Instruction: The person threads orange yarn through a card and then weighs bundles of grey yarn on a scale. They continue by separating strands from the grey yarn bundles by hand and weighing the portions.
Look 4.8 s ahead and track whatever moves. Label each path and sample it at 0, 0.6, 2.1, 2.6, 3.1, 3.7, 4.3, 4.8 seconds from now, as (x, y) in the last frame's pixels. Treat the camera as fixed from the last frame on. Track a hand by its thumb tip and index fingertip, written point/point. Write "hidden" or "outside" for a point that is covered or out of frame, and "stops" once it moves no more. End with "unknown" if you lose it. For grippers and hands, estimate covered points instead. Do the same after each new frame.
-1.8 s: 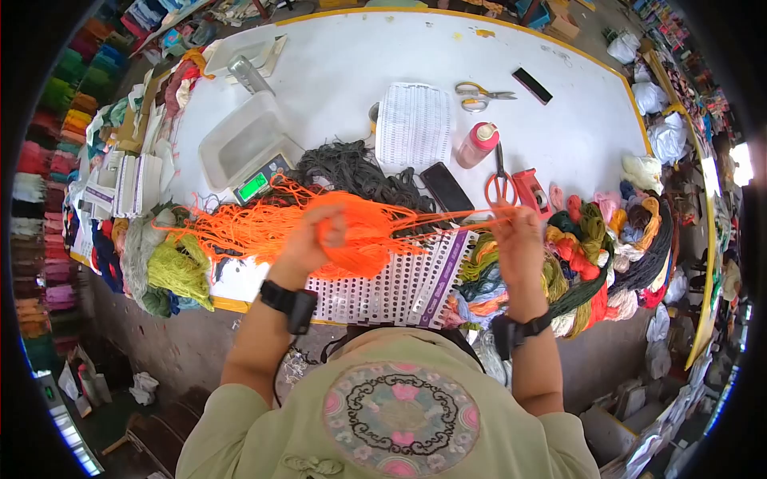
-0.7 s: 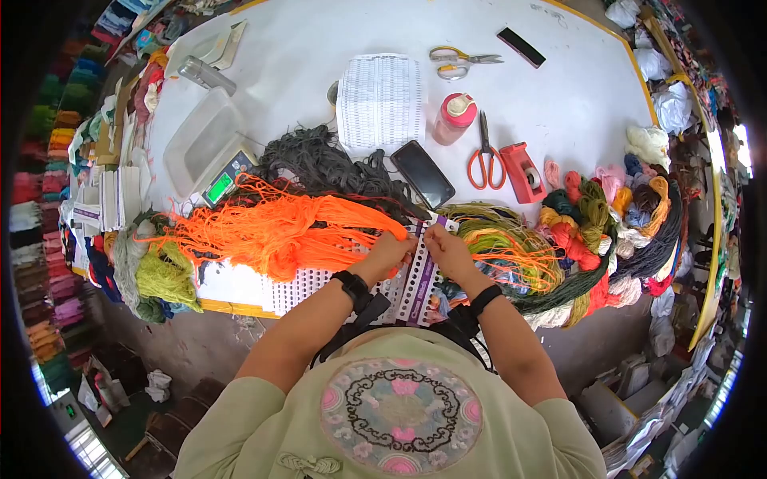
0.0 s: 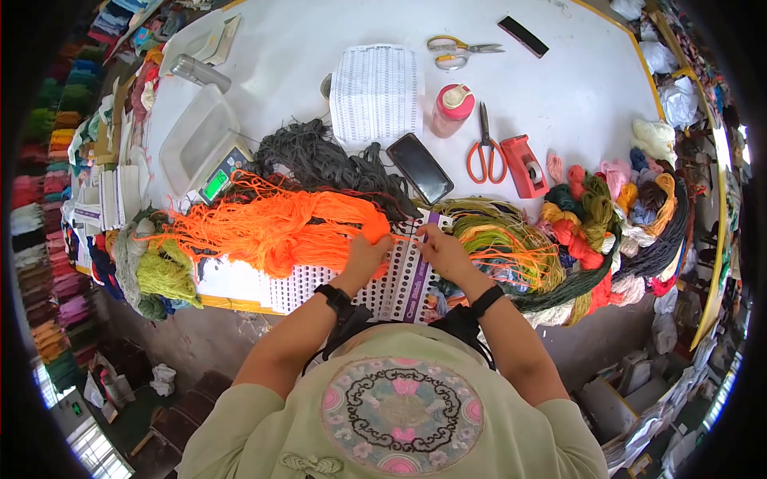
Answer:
orange yarn bundle: (306, 230) (303, 230) (302, 229) (316, 230) (286, 227) (114, 304) (272, 443) outside
loose orange yarn strands: (503, 256) (499, 257) (496, 254) (498, 251) (254, 228) stops
left hand: (390, 238)/(389, 242) (392, 231)/(395, 231) (396, 235)/(404, 239) (413, 250)/(413, 252) (248, 206)/(254, 217) (62, 373)/(48, 343) outside unknown
right hand: (419, 245)/(423, 236) (420, 243)/(425, 233) (416, 244)/(423, 234) (412, 250)/(418, 234) (417, 252)/(424, 229) (443, 268)/(451, 244) outside unknown

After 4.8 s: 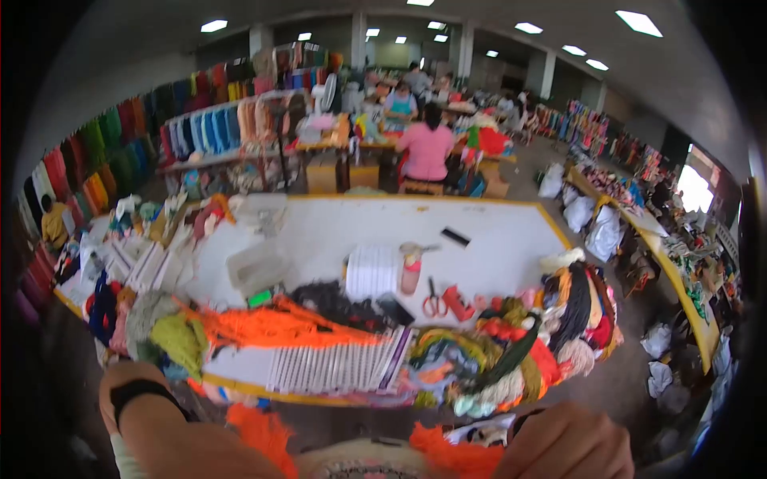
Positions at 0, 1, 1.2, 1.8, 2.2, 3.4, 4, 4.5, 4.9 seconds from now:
orange yarn bundle: (264, 437) (356, 380) (356, 351) (386, 374) (419, 376) (507, 322) (500, 328) stops
grey yarn bundle: (146, 317) (146, 317) (146, 317) (146, 317) (146, 317) (146, 317) (146, 317) (154, 315) (171, 320)
left hand: outside (410, 404)/(434, 383) (388, 354)/(406, 317) (396, 396)/(405, 383) (419, 383)/(420, 376) (385, 410)/(379, 402) (231, 370)/(223, 363) (165, 316)/(153, 299) (160, 307)/(156, 294)
right hand: outside (396, 377)/(389, 361) (391, 384)/(385, 369) (397, 375)/(392, 358) (435, 363)/(430, 360) (515, 330)/(520, 311) unknown

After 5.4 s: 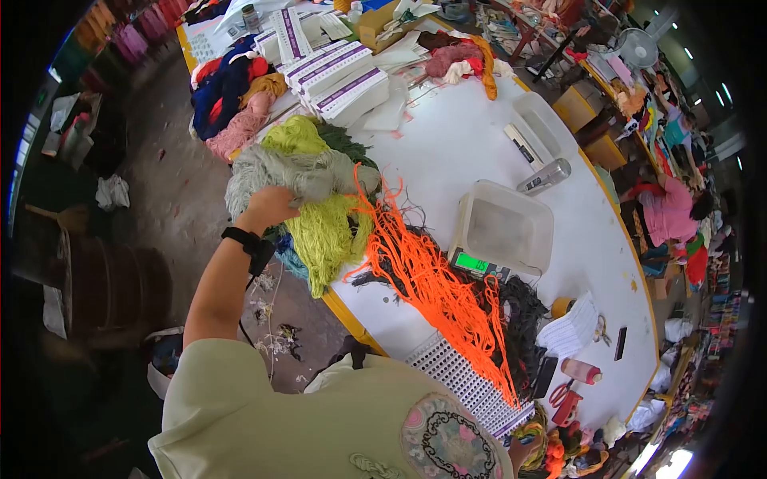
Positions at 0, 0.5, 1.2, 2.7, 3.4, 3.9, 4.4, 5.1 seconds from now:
grey yarn bundle: (300, 175) (305, 164) (207, 132) (405, 346) (468, 406) (563, 448) (570, 459) (389, 356)
grey yarn bundle: (246, 186) (250, 186) (186, 84) outside hidden hidden hidden outside
small lime green yarn bundle: hidden hidden (363, 241) (363, 241) (363, 241) (372, 267) hidden hidden
large lime green yarn bundle: (324, 234) (324, 234) (324, 234) (324, 234) (324, 234) (324, 234) (318, 198) (310, 189)
left hand: (291, 214)/(288, 203) (320, 182)/(316, 140) (169, 142)/(173, 126) (441, 373)/(468, 373) (455, 424)/(458, 406) (383, 337)/(398, 323) (296, 169)/(277, 148) (391, 384)/(406, 363)
right hand: (513, 440)/(539, 437) (515, 442)/(542, 434) (520, 420)/(544, 405) outside (470, 448)/(483, 411) outside/(597, 448) outside/(588, 452) (510, 347)/(520, 335)

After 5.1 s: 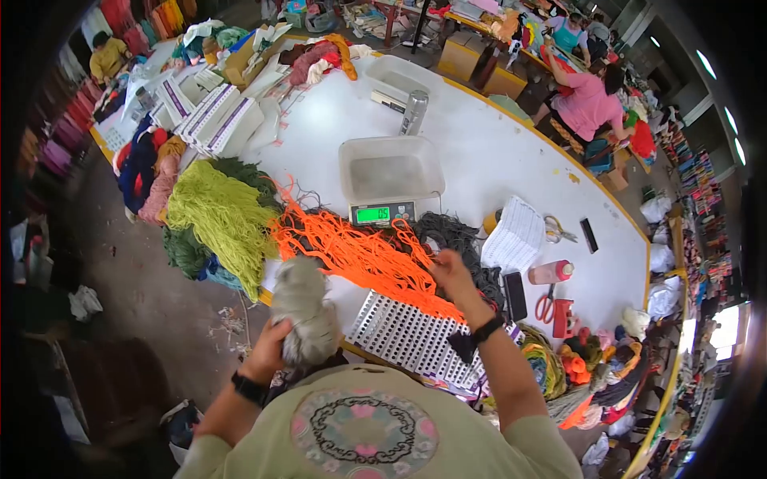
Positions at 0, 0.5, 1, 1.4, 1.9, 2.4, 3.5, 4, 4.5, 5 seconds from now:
loose orange yarn strands: (366, 257) (345, 250) (293, 248) stops
grey yarn bundle: (304, 311) (258, 358) (250, 330) (248, 283) (309, 282) (314, 344) (149, 397) (115, 379) (95, 380) (105, 374)
left hand: (286, 319)/(308, 304) (249, 371)/(258, 356) (245, 340)/(251, 327) (245, 296)/(251, 283) (290, 286)/(280, 250) (297, 353)/(297, 327) (143, 394)/(144, 371) (115, 395)/(153, 377) (110, 417)/(108, 382) (107, 399)/(123, 339)
right hand: (429, 266)/(439, 254) (389, 251)/(394, 244) (403, 231)/(413, 219) (369, 251)/(376, 234) (326, 293)/(323, 258) (356, 342)/(344, 321) (221, 371)/(188, 334) (100, 380)/(65, 316) (203, 289)/(192, 253) (173, 368)/(170, 351)

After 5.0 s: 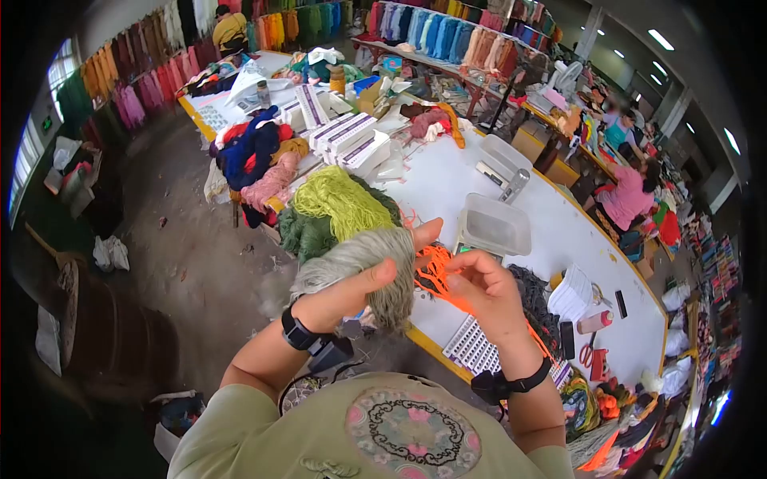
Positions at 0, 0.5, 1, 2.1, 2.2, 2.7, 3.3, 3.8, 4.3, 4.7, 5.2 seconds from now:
grey yarn bundle: (366, 266) (382, 268) (368, 258) (267, 220) (315, 208) (387, 265) (442, 257) (443, 264) (412, 270) (413, 268) (407, 259)
small bunch of grey yarn strands: hidden hidden (425, 260) (578, 256) (582, 229) (529, 194) (499, 224) (499, 224) (499, 224) (489, 223) (481, 236)
left hand: (402, 279)/(436, 233) (426, 269)/(437, 247) (401, 263)/(415, 275) (246, 190)/(253, 180) (304, 184)/(293, 163) (379, 248)/(381, 255) (466, 249)/(465, 256) (472, 255)/(473, 246) (426, 262)/(430, 261) (421, 256)/(430, 254) (433, 240)/(448, 229)
right hand: (450, 279)/(450, 265) (433, 276)/(437, 273) (451, 264)/(445, 269) (625, 242)/(619, 244) (637, 209)/(629, 208) (558, 174)/(555, 177) (495, 266)/(497, 253) (471, 267)/(470, 263) (500, 264)/(503, 250) (468, 251)/(469, 250) (443, 262)/(444, 252)

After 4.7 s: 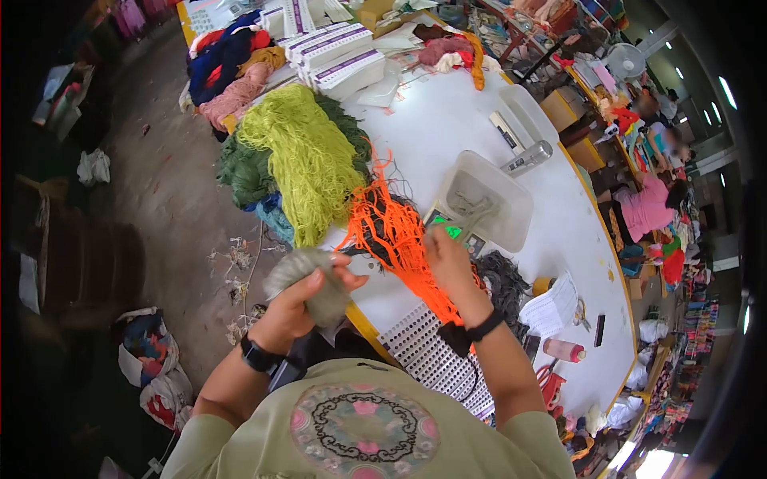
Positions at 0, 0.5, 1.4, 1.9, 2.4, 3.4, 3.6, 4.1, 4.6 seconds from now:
grey yarn bundle: (306, 284) (265, 297) (221, 296) (137, 236) (135, 224) (261, 278) (265, 280) (250, 306) (233, 285)
small bunch of grey yarn strands: (470, 213) (447, 237) (377, 306) (478, 316) (559, 247) (478, 203) (478, 203) (478, 203) (332, 254)
left hand: (318, 270)/(344, 260) (276, 309)/(347, 262) (206, 290)/(225, 294) (87, 196)/(91, 196) (112, 206)/(123, 194) (263, 339)/(283, 326) (257, 315)/(272, 321) (252, 318)/(268, 318) (263, 284)/(310, 240)
right hand: (427, 244)/(430, 241) (332, 307)/(339, 289) (435, 308)/(427, 319) (568, 326)/(566, 331) (677, 254)/(669, 245) (482, 262)/(491, 247) (484, 263)/(492, 249) (473, 251)/(479, 238) (295, 284)/(301, 273)

